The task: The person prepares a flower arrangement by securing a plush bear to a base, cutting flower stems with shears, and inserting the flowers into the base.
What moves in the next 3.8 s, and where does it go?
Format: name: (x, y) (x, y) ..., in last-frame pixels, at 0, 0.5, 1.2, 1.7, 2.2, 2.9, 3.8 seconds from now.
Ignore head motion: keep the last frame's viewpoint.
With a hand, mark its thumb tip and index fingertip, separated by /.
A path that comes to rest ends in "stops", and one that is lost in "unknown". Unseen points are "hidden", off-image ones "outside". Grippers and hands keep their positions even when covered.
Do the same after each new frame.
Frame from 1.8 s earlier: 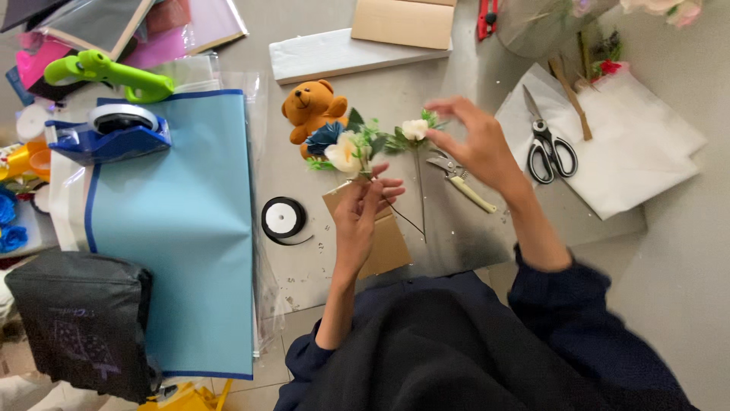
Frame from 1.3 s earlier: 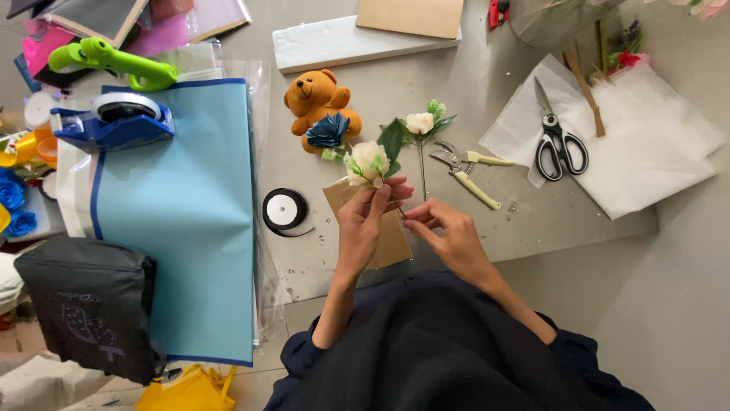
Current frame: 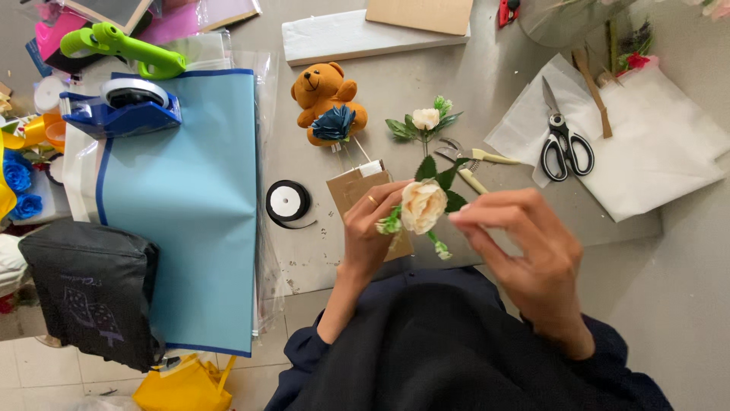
cream rose stem with leaves: (423, 207) (442, 203) (410, 198) (400, 190) (399, 197) (406, 206) (396, 192)
left hand: (410, 205)/(415, 194) (419, 198)/(433, 189) (421, 228)/(413, 180) (379, 201)/(389, 174) (382, 198)/(394, 191) (387, 188)/(397, 198) (373, 180)/(383, 191)
right hand: (457, 227)/(457, 222) (438, 232)/(448, 192) (413, 225)/(408, 187) (424, 207)/(435, 162) (424, 189)/(418, 186) (414, 186)/(424, 193) (409, 188)/(422, 162)

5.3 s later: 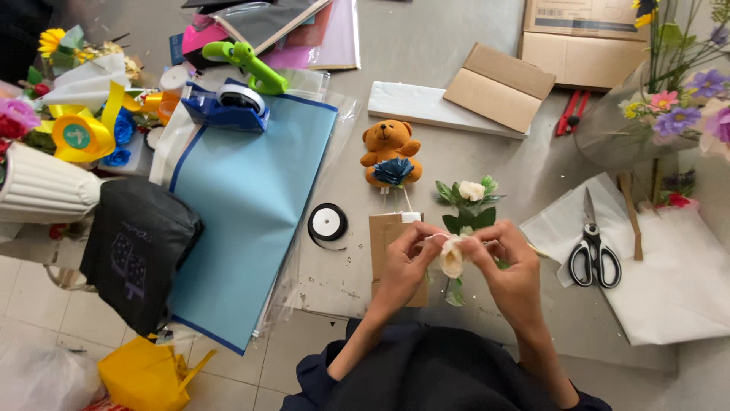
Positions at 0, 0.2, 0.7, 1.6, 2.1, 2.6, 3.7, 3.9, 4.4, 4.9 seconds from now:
cream rose stem with leaves: (453, 255) (454, 252) (463, 264) (459, 257) (470, 243) (468, 232) (482, 228) (459, 222) (534, 174) (497, 217)
left hand: (446, 242)/(449, 240) (449, 242)/(448, 235) (460, 254)/(457, 248) (454, 241)/(454, 239) (464, 225)/(461, 217) (461, 213)/(458, 193) (466, 255)/(478, 256) (459, 260)/(454, 265) (407, 236)/(361, 202) (414, 236)/(383, 191)
right hand: (463, 246)/(469, 244) (462, 242)/(469, 232) (462, 250)/(473, 249) (489, 249)/(476, 251) (483, 259)/(495, 232) (483, 257)/(486, 244) (475, 264)/(476, 252) (459, 263)/(460, 256) (476, 234)/(477, 224) (480, 238)/(477, 225)

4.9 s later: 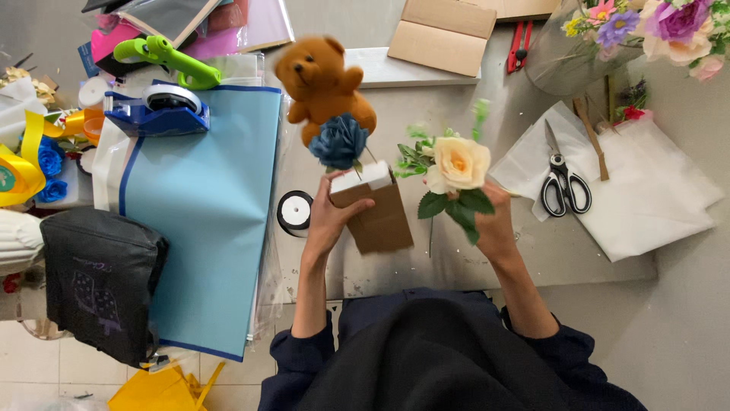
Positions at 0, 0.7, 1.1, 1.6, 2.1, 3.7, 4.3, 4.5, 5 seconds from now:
teddy bear and blue rose on cardboard base: (341, 146) (336, 164) (354, 175) stops
cream rose stem with leaves: (459, 167) (446, 198) (431, 194) (456, 167) (452, 185) (476, 179) (471, 187) (464, 188) (439, 194)
left hand: (383, 205)/(344, 166) (352, 202)/(345, 192) (352, 207)/(343, 195) (357, 205)/(350, 197) (357, 209)/(352, 199) (359, 208)/(356, 207) (363, 209)/(360, 205) (361, 208)/(359, 207) (356, 211)/(354, 212)
right hand: (445, 191)/(441, 179) (432, 221)/(443, 183) (426, 215)/(433, 191) (429, 199)/(432, 193) (436, 200)/(443, 188) (485, 187)/(457, 161) (478, 203)/(456, 175) (475, 200)/(454, 176) (413, 233)/(464, 217)

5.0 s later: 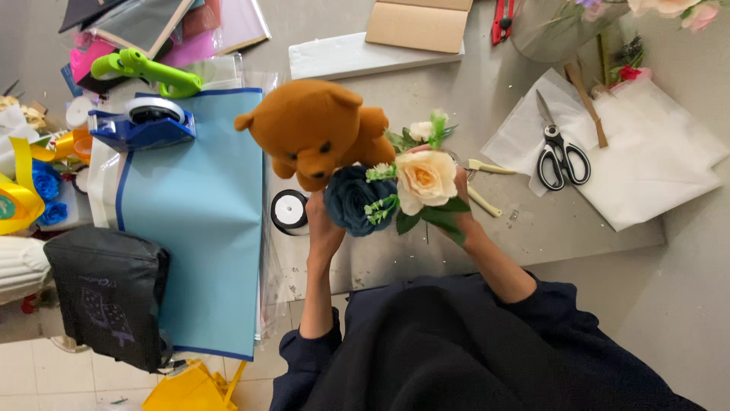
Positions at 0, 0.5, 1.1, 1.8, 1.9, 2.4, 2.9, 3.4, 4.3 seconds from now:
teddy bear and blue rose on cardboard base: (339, 168) (338, 168) (341, 171) (342, 172) (343, 171) (346, 169) (325, 150) (316, 134) (341, 133)
cream rose stem with leaves: (427, 180) (435, 183) (423, 172) (420, 175) (421, 175) (418, 179) (402, 146) (343, 94) (369, 107)
cream rose stem with leaves: (422, 131) (422, 131) (422, 131) (422, 131) (422, 131) (422, 131) (422, 131) (460, 106) (400, 143)
left hand: (346, 205)/(344, 206) (347, 201)/(346, 201) (352, 206)/(344, 195) (352, 207)/(345, 196) (351, 207)/(344, 196) (353, 206)/(347, 192) (346, 196)/(335, 178) (367, 192)/(345, 189) (393, 184)/(388, 181)
right hand: (405, 222)/(452, 201) (429, 206)/(457, 179) (407, 193)/(410, 177) (406, 197)/(415, 188) (406, 199)/(415, 186) (398, 197)/(410, 177) (434, 202)/(441, 202) (450, 180)/(456, 179) (419, 206)/(423, 200)

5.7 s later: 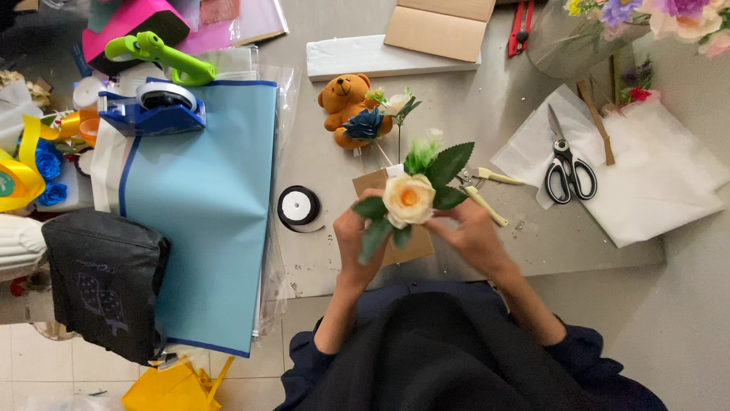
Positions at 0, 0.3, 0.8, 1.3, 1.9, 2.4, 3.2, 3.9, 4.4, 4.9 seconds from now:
cream rose stem with leaves: (409, 200) (446, 212) (428, 196) (423, 210) (432, 224) (439, 236) (437, 231) (416, 252) (407, 258) (436, 275)
left hand: (401, 212)/(395, 208) (419, 207)/(416, 205) (403, 197)/(416, 197) (408, 197)/(414, 196) (406, 205)/(415, 206) (406, 220)/(417, 222) (412, 227)/(416, 220) (405, 234)/(411, 217) (407, 234)/(407, 230) (423, 247)/(431, 230)
right hand: (429, 220)/(434, 207) (475, 189)/(496, 173) (405, 222)/(419, 223) (431, 202)/(441, 193) (448, 217)/(438, 208) (433, 226)/(437, 223) (439, 213)/(429, 209) (416, 231)/(393, 200) (430, 219)/(426, 193) (421, 259)/(430, 252)

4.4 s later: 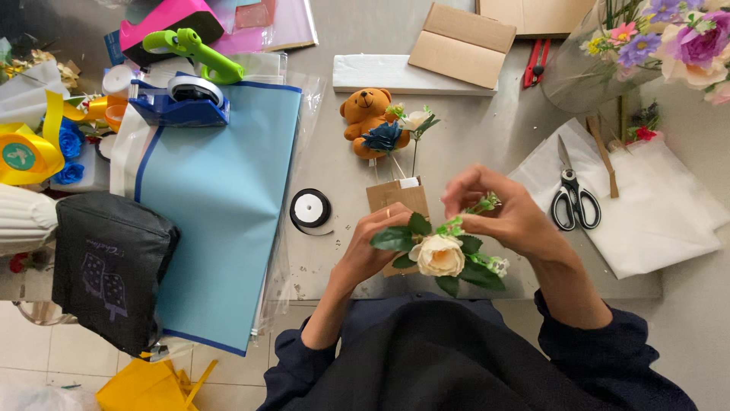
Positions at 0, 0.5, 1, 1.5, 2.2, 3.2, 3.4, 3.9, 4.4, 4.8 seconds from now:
cream rose stem with leaves: (439, 255) (470, 265) (454, 255) (422, 222) (427, 217) (435, 217) (434, 221) (451, 227) (450, 232) (435, 227)
left hand: (424, 241)/(423, 237) (439, 254)/(447, 239) (423, 250)/(422, 239) (409, 241)/(404, 234) (420, 211)/(416, 202) (421, 211)/(422, 209) (421, 218)/(422, 215) (431, 225)/(432, 221) (429, 227)/(435, 232) (423, 230)/(418, 238)
right hand: (450, 226)/(448, 201) (444, 261)/(453, 255) (485, 242)/(475, 213) (539, 118)/(529, 87) (530, 212)/(538, 198) (437, 237)/(436, 204) (438, 236)/(431, 211) (451, 246)/(469, 223) (447, 248)/(439, 231) (436, 258)/(430, 221)

